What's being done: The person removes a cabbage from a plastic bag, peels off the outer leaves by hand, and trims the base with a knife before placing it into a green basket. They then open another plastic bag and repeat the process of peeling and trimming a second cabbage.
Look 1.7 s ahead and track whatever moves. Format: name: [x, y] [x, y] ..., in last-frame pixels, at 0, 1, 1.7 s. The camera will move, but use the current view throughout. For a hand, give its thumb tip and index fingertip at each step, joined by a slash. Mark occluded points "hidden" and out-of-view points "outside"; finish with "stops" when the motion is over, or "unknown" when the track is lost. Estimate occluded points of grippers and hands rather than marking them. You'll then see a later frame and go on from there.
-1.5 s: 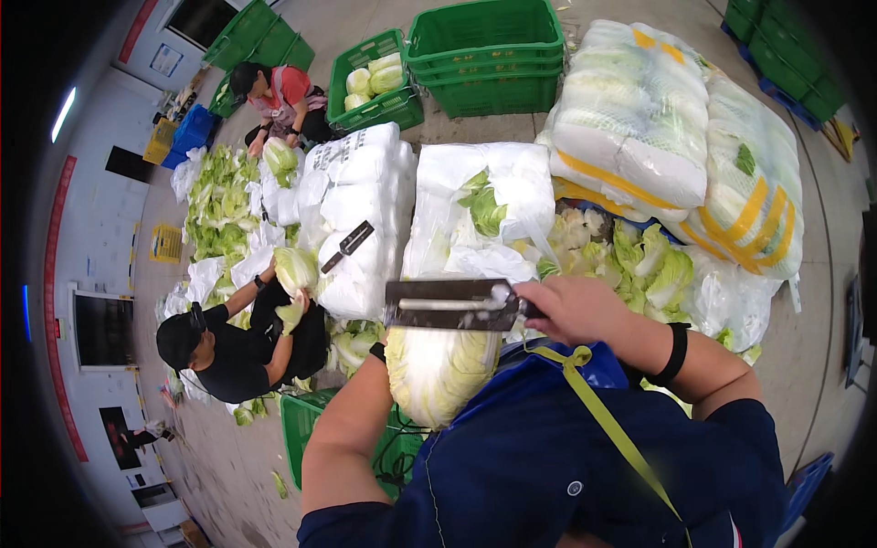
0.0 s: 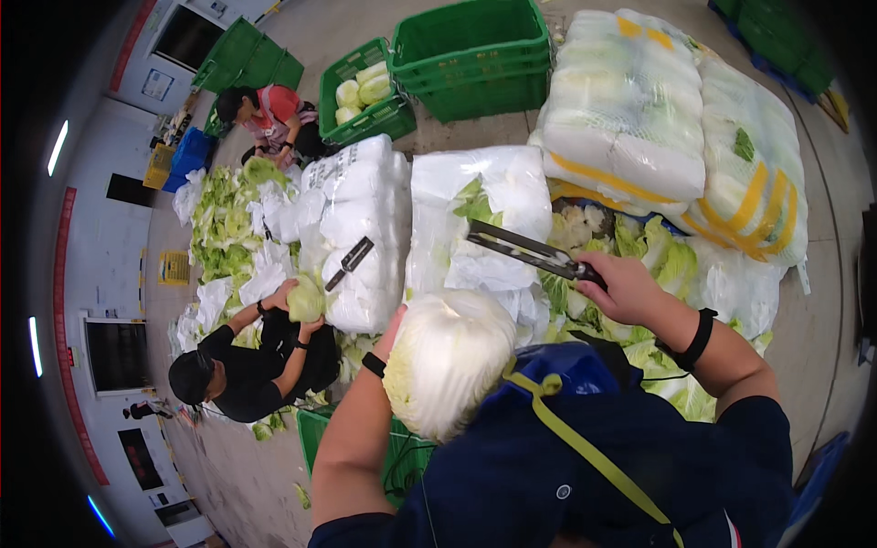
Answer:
pale trimmed napa cabbage: [447, 360] [440, 390] [447, 415]
black-handled trimming knife: [532, 253] [652, 103] [574, 138]
left hand: [411, 293]/[457, 299] [395, 343]/[435, 335] [391, 396]/[417, 370]
right hand: [578, 289]/[579, 265] [660, 139]/[666, 124] [490, 395]/[410, 353]

